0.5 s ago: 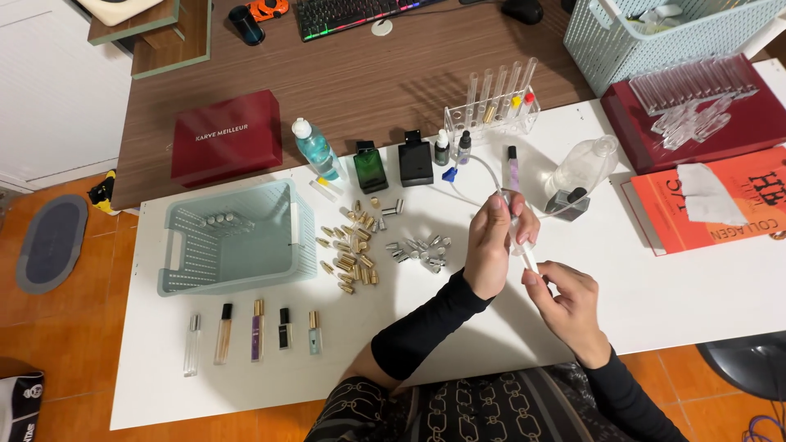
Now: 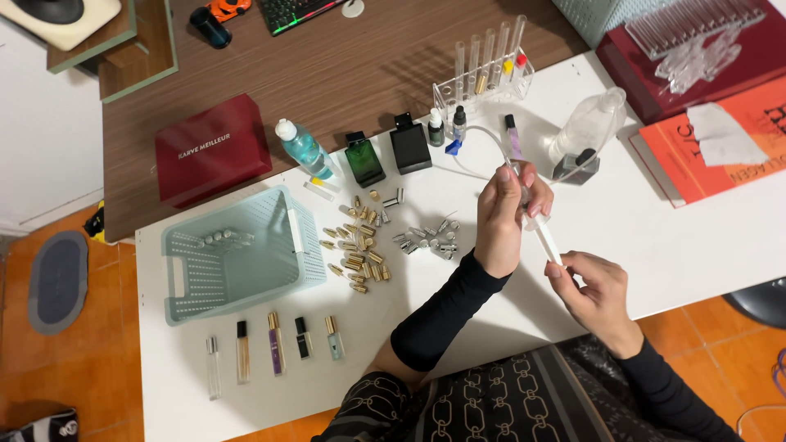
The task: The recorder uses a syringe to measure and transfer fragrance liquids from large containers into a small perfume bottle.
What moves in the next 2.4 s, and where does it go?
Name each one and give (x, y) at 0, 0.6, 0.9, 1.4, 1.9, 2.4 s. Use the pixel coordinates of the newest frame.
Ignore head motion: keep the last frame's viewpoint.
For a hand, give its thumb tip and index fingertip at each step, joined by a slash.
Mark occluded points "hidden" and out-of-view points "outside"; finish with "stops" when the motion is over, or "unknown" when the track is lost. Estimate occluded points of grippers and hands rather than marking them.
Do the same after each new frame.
clear plastic syringe with tube and blue tip: (536, 217) (536, 227) (526, 223) (456, 237) (455, 221) (612, 153)
left hand: (503, 168)/(532, 188) (505, 172)/(532, 198) (483, 179)/(516, 193) (449, 326)/(461, 295) (399, 390)/(401, 360) (449, 211)/(435, 179)
right hand: (551, 265)/(551, 266) (550, 281)/(551, 284) (559, 269)/(568, 279) (520, 234)/(535, 230) (516, 215)/(523, 214) (681, 184)/(670, 201)

